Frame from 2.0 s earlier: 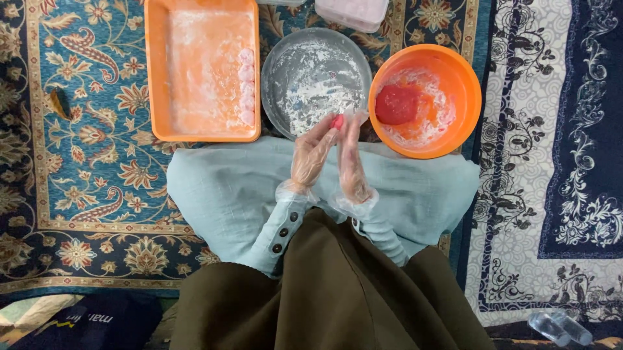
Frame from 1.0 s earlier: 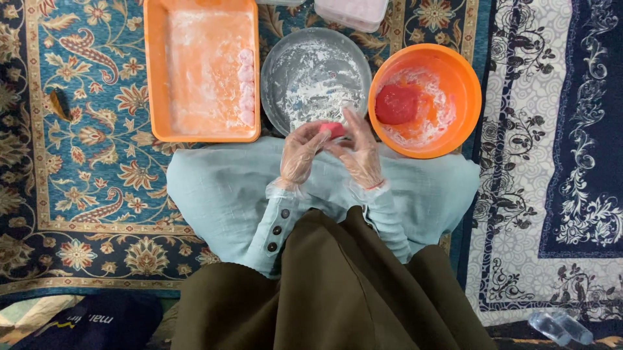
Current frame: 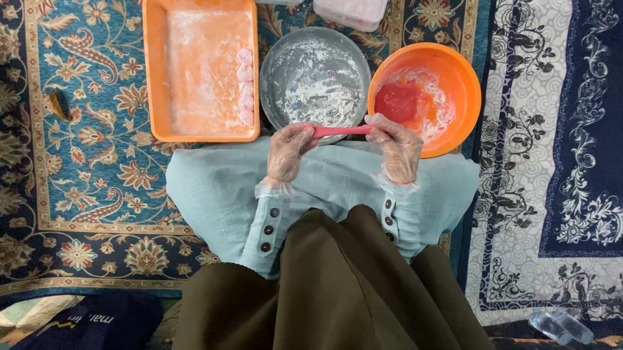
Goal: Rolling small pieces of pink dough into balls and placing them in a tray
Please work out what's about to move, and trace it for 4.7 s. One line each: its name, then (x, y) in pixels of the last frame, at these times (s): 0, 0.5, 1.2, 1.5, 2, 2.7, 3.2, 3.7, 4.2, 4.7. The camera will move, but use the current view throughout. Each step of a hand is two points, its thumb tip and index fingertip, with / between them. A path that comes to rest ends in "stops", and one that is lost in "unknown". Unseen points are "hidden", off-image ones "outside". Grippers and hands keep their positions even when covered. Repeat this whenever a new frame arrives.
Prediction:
small piece of pink dough: (342, 130) (331, 124) (330, 132) (337, 134) (342, 129) (331, 127) (331, 126) (331, 126) (326, 126) (322, 127)
left hand: (313, 128)/(312, 126) (338, 134)/(330, 115) (330, 132)/(328, 126) (325, 130)/(322, 128) (318, 128)/(319, 124) (324, 128)/(325, 120) (322, 121)/(334, 113) (322, 133)/(337, 121) (282, 126)/(323, 104) (291, 122)/(333, 107)
right hand: (369, 129)/(374, 122) (352, 139)/(354, 106) (328, 140)/(332, 124) (347, 134)/(352, 126) (363, 128)/(366, 120) (345, 135)/(350, 107) (322, 152)/(322, 128) (322, 134)/(332, 96) (303, 181)/(310, 141) (312, 143)/(321, 96)

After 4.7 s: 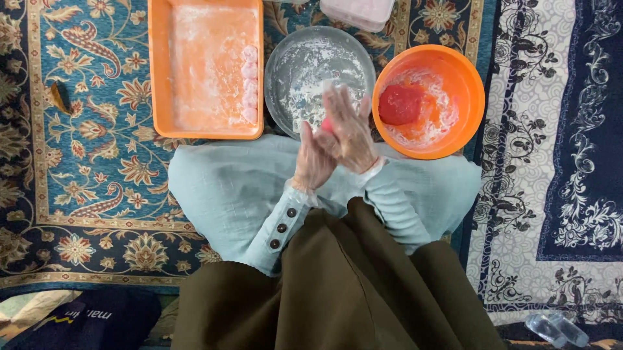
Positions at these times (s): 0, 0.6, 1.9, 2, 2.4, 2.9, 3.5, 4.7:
small piece of pink dough: (327, 125) (312, 142) hidden hidden (334, 124) (329, 128) (323, 133) (325, 138)
left hand: (297, 119)/(339, 106) (292, 121)/(328, 93) (294, 121)/(331, 94) (298, 141)/(319, 99) (288, 116)/(337, 98) (295, 147)/(318, 102) (274, 118)/(322, 95) (273, 119)/(323, 95)
right hand: (317, 141)/(327, 94) (304, 190)/(308, 139) (300, 195)/(303, 143) (306, 183)/(305, 127) (328, 146)/(337, 100) (304, 183)/(305, 131) (318, 177)/(327, 128) (318, 171)/(330, 123)

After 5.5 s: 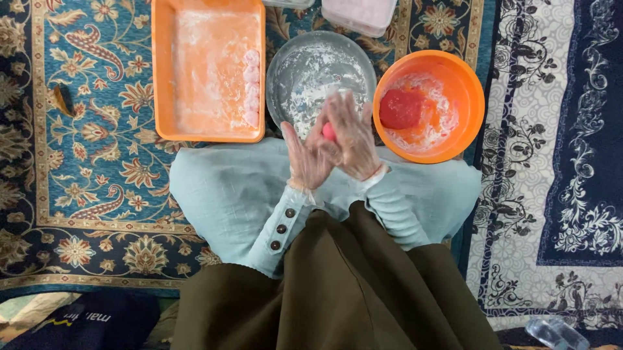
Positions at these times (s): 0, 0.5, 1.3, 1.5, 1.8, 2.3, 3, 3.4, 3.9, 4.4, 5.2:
small piece of pink dough: (329, 131) (318, 142) (324, 131) (315, 142) (319, 136) (326, 125) (323, 129) (321, 131) (324, 129) (327, 127) hidden
left hand: (278, 122)/(335, 100) (278, 122)/(326, 101) (269, 122)/(321, 98) (271, 121)/(322, 99) (291, 134)/(322, 108) (269, 123)/(322, 99) (282, 150)/(313, 107) (277, 121)/(319, 102) (281, 124)/(325, 104) (268, 125)/(320, 100) (285, 130)/(334, 107)
right hand: (319, 152)/(329, 102) (307, 194)/(315, 141) (322, 167)/(331, 118) (317, 193)/(317, 143) (301, 188)/(298, 144) (322, 155)/(332, 108) (304, 158)/(305, 108) (319, 165)/(328, 120) (311, 187)/(316, 140) (320, 154)/(328, 106) (306, 158)/(305, 109)

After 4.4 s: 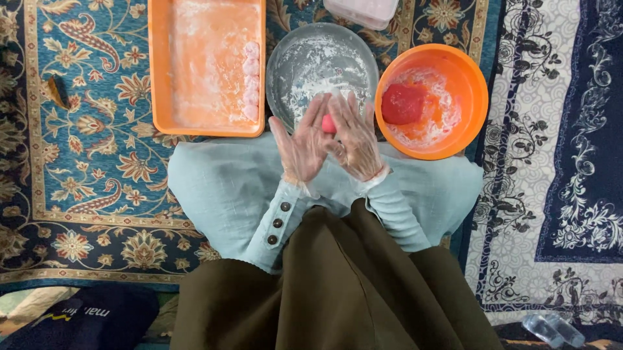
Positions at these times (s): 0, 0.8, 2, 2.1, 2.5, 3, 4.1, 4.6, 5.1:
small piece of pink dough: (329, 123) hidden hidden hidden (321, 134) hidden hidden (315, 140) (314, 131)
left hand: (269, 120)/(322, 95) (286, 126)/(337, 102) (289, 171)/(300, 124) (278, 154)/(308, 107) (269, 125)/(321, 100) (290, 170)/(298, 120) (297, 117)/(324, 97) (271, 123)/(317, 99) (279, 122)/(327, 98)
right hand: (322, 151)/(330, 101) (307, 155)/(306, 104) (296, 165)/(296, 119) (300, 153)/(301, 104) (315, 167)/(326, 123) (300, 167)/(301, 117) (307, 153)/(309, 106) (306, 187)/(312, 142) (308, 153)/(313, 104)

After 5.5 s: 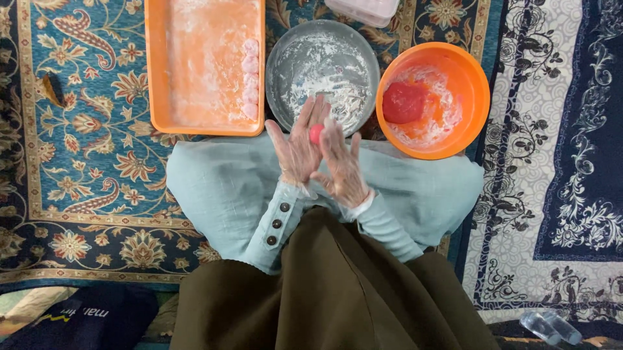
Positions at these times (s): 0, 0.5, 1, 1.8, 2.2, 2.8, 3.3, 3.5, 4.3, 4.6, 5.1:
small piece of pink dough: (316, 134) (315, 141) (346, 126) (341, 100) (346, 98) (325, 125) (311, 122) (325, 108) (342, 105) (343, 105) (338, 107)
left hand: (264, 123)/(312, 97) (266, 124)/(312, 98) (247, 127)/(285, 100) (232, 128)/(267, 106) (234, 127)/(267, 106) (233, 128)/(267, 107) (234, 128)/(267, 107) (238, 126)/(267, 108) (320, 130)/(308, 115) (331, 112)/(330, 113) (331, 107)/(331, 107)
right hand: (309, 173)/(320, 129) (319, 155)/(330, 127) (353, 119)/(347, 115) (340, 108)/(344, 95) (349, 100)/(349, 93) (334, 110)/(330, 104) (307, 127)/(309, 120) (320, 110)/(324, 110) (360, 115)/(359, 109) stops

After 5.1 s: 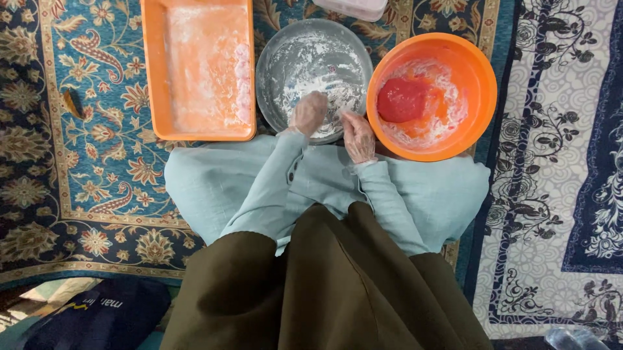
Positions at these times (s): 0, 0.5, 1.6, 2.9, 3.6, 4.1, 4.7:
small piece of pink dough: (315, 111) (307, 113) (301, 112) (302, 110) (302, 110) (294, 108) hidden
left hand: (320, 108)/(321, 108) (315, 116)/(309, 113) (304, 109)/(305, 108) (300, 106)/(297, 103) (312, 116)/(307, 107) (300, 109)/(299, 103) (302, 114)/(301, 108)

